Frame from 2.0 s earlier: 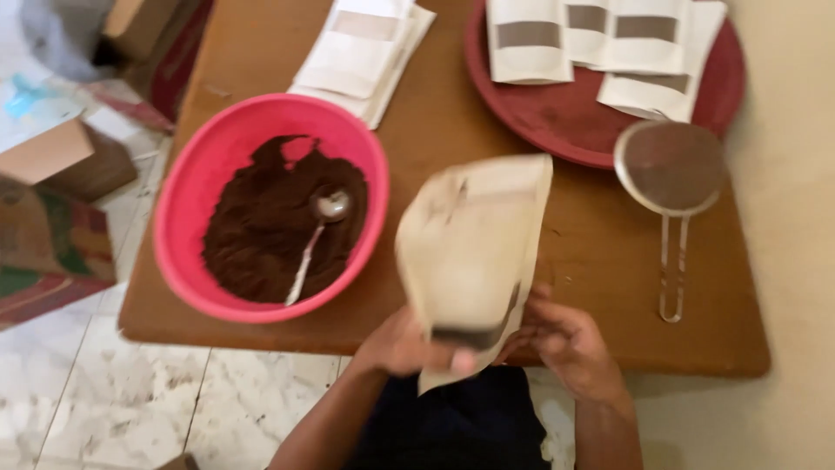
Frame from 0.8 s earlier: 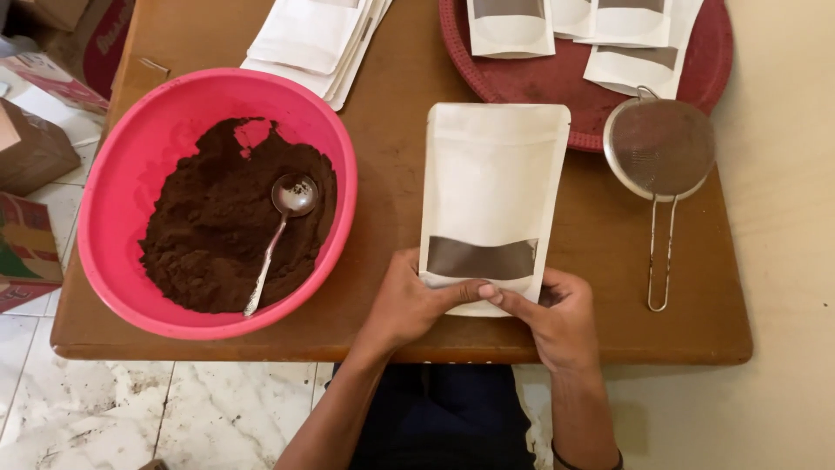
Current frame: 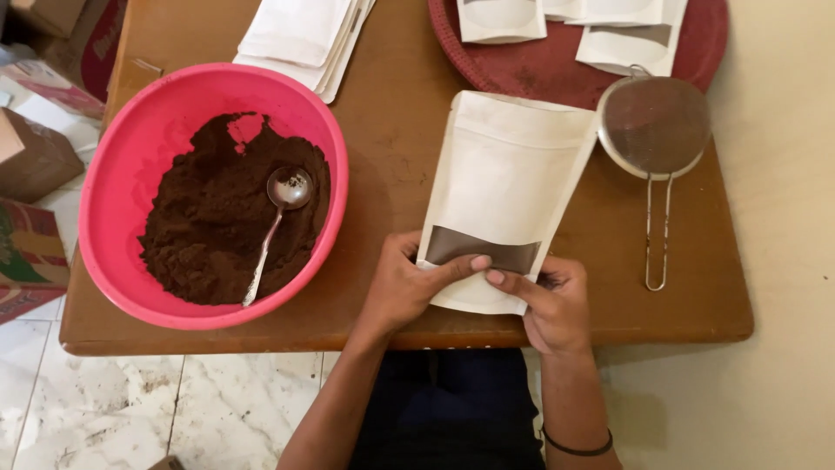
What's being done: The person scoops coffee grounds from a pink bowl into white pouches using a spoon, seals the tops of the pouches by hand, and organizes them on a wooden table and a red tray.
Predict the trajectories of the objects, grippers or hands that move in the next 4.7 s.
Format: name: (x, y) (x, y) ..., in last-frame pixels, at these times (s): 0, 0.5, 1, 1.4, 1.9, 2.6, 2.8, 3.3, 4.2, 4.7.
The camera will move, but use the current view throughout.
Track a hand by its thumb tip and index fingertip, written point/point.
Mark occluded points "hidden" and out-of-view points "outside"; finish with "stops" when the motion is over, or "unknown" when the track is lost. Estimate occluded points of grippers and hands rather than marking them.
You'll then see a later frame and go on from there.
white pouch filled with coffee: (504, 202) (508, 237) (482, 264) (475, 258) (478, 275) (478, 307) (480, 316) (472, 340) (477, 345) (480, 339)
left hand: (484, 266)/(466, 271) (483, 286)/(460, 308) (478, 307)/(457, 305) (461, 286)/(448, 295) (472, 287)/(456, 298) (474, 300)/(455, 309) (476, 305)/(455, 311) (481, 293)/(460, 306) (481, 305)/(468, 307) (485, 297)/(469, 300)
right hand: (484, 274)/(495, 248) (484, 299)/(495, 285) (478, 301)/(491, 287) (472, 285)/(485, 274) (471, 288)/(488, 279) (481, 295)/(495, 288) (481, 295)/(494, 289) (473, 296)/(489, 295) (491, 297)/(502, 288) (491, 290)/(502, 285)

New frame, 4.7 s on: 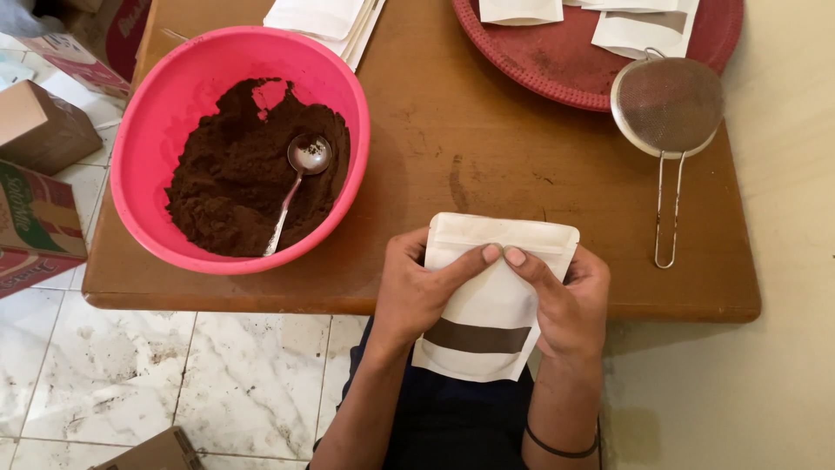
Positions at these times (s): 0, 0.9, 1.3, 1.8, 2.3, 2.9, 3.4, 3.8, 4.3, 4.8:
white pouch filled with coffee: (492, 295) (497, 289) (498, 286) (498, 291) (497, 291) (494, 296) (495, 296) (494, 299) (496, 295) (496, 226)
left hand: (500, 250)/(482, 256) (497, 239)/(480, 244) (487, 234)/(469, 234) (478, 237)/(462, 239) (460, 232)/(448, 241) (491, 239)/(469, 252) (499, 254)/(480, 264) (490, 249)/(459, 256) (456, 229)/(446, 253) (493, 245)/(477, 248)
right hand: (504, 250)/(514, 246) (521, 238)/(532, 243) (530, 235)/(539, 238) (540, 239)/(550, 240) (561, 239)/(565, 250) (525, 243)/(534, 247) (503, 257)/(516, 256) (520, 254)/(530, 250) (557, 245)/(548, 262) (489, 269)/(503, 249)

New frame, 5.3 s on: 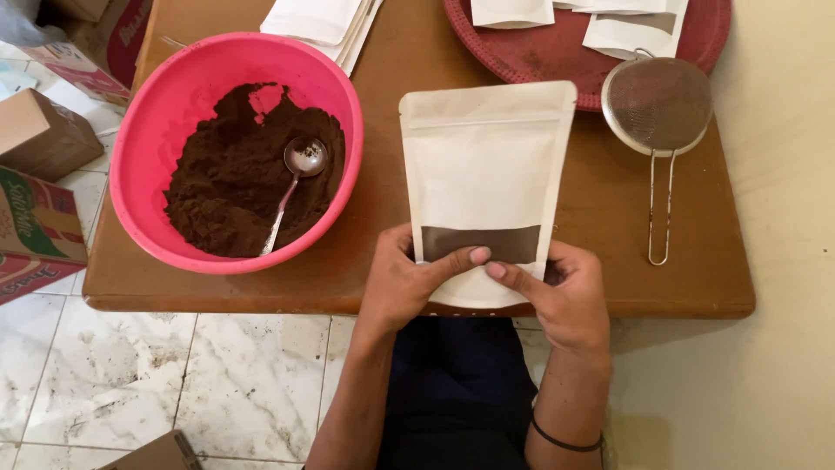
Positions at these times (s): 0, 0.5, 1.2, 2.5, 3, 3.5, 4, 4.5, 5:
white pouch filled with coffee: (485, 193) (506, 159) (478, 173) (505, 196) (489, 214) (494, 223) (501, 236) (491, 254) (486, 297)
left hand: (484, 258)/(467, 247) (486, 250)/(470, 221) (488, 256)/(467, 194) (497, 268)/(479, 266) (497, 275)/(479, 262) (499, 274)/(482, 261) (505, 272)/(487, 265) (499, 259)/(477, 265) (499, 253)/(474, 267)
right hand: (483, 268)/(497, 250) (486, 248)/(503, 229) (482, 296)/(510, 206) (495, 256)/(510, 238) (487, 265)/(500, 247) (491, 267)/(504, 250) (504, 263)/(515, 244) (495, 268)/(512, 249) (497, 259)/(513, 261)

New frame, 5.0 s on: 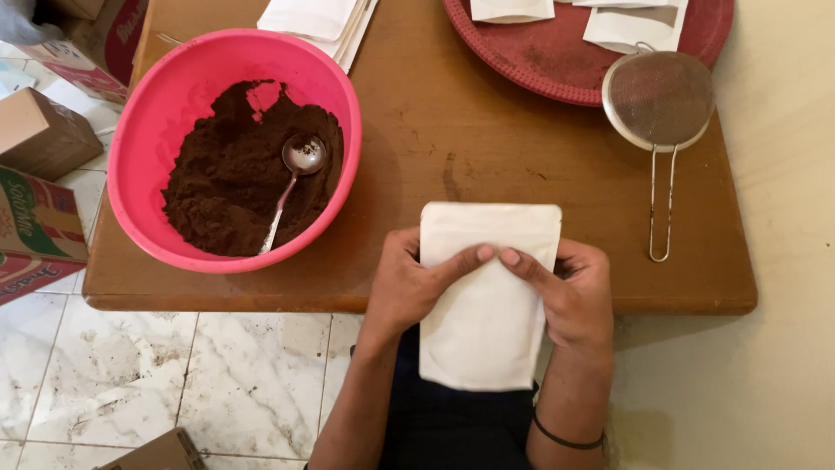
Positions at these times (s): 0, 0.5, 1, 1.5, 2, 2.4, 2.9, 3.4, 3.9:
white pouch filled with coffee: (485, 295) (489, 289) (495, 278) (504, 277) (624, 244) (571, 235) outside outside outside
left hand: (499, 251)/(473, 265) (495, 257)/(479, 265) (483, 250)/(469, 250) (467, 234)/(458, 234) (548, 128)/(546, 140) (539, 110)/(547, 125) (519, 16)/(526, 7) outside (523, 2)/outside
right hand: (497, 257)/(513, 259) (498, 252)/(513, 258) (519, 256)/(537, 246) (572, 257)/(577, 259) (663, 264)/(630, 211) (583, 309)/(546, 252) (635, 45)/(647, 22) outside (528, 6)/outside

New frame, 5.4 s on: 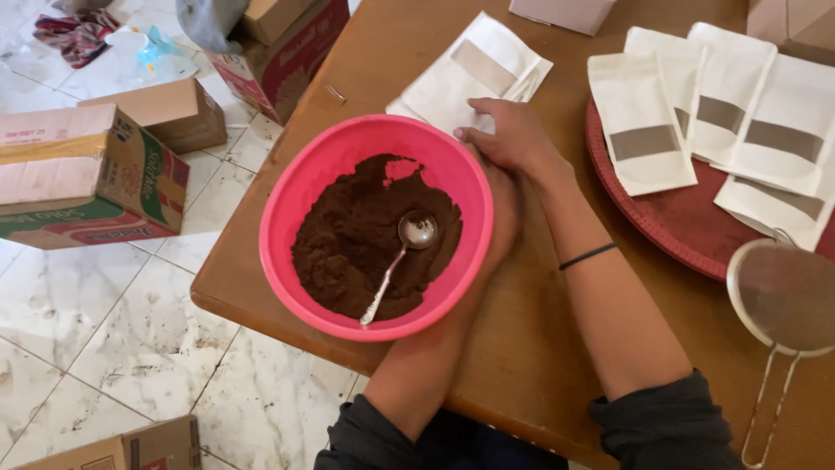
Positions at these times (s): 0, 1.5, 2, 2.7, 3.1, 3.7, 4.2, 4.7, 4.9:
empty white pouch: (472, 76) (505, 91) (662, 227) (649, 288) (643, 293) (652, 291) (540, 374) (491, 460) (467, 435)
left hand: (506, 156)/(485, 140) (548, 206)/(536, 187) (706, 320)/(711, 160) (682, 365)/(727, 244) (598, 320)/(678, 241) (626, 402)/(663, 255) (565, 400)/(550, 327) (532, 445)/(521, 365) outside/(504, 331)
right hand: (463, 126)/(468, 96) (552, 144)/(541, 140) (776, 297)/(764, 275) (740, 363)/(717, 364) (725, 368)/(713, 335) (697, 396)/(698, 351) (718, 403)/(674, 374) (480, 247)/(478, 274) (460, 257)/(471, 288)

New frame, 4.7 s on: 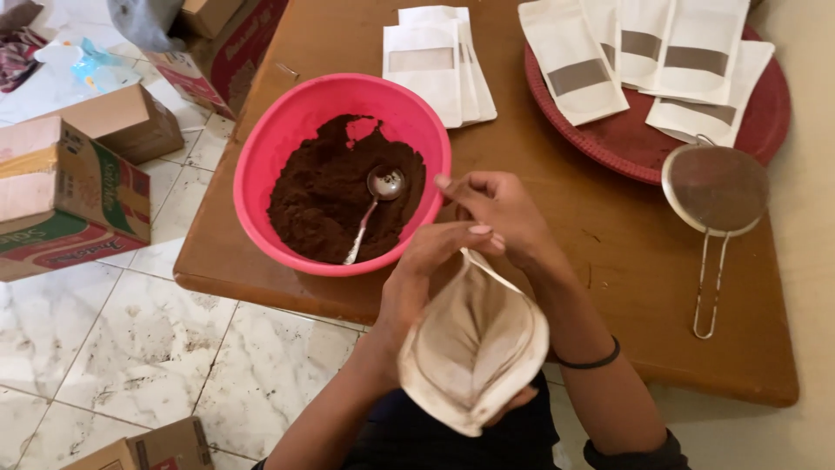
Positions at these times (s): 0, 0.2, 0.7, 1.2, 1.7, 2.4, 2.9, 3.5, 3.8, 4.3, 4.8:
empty white pouch: (472, 339) (445, 320) (446, 315) (491, 211) (516, 204) (488, 200) (494, 200) (507, 265) (509, 269) (509, 267) (487, 250)
pink bowl of coffee grounds: (342, 174) (343, 171) (500, 190) (584, 225) stops
metal spoon: (372, 209) (372, 209) (372, 209) (372, 209) (372, 209) (593, 237) (584, 198) (651, 225) (631, 255) (609, 246) (614, 242)
left hand: (497, 296)/(480, 236) (504, 343)/(459, 203) (361, 331)/(470, 232) (514, 286)/(575, 126) (504, 264)/(531, 131) (489, 260)/(496, 133) (495, 262)/(497, 134) (495, 324)/(530, 215) (504, 323)/(531, 222) (510, 325)/(534, 221) (492, 322)/(514, 195)
right hand: (440, 173)/(443, 201) (422, 184)/(438, 212) (588, 217)/(592, 243) (690, 237)/(692, 267) (589, 279)/(616, 308) (590, 257)/(617, 272) (594, 210)/(596, 195) (664, 230)/(664, 220) (640, 237)/(631, 238) (617, 230)/(614, 227) (639, 228)/(637, 220)

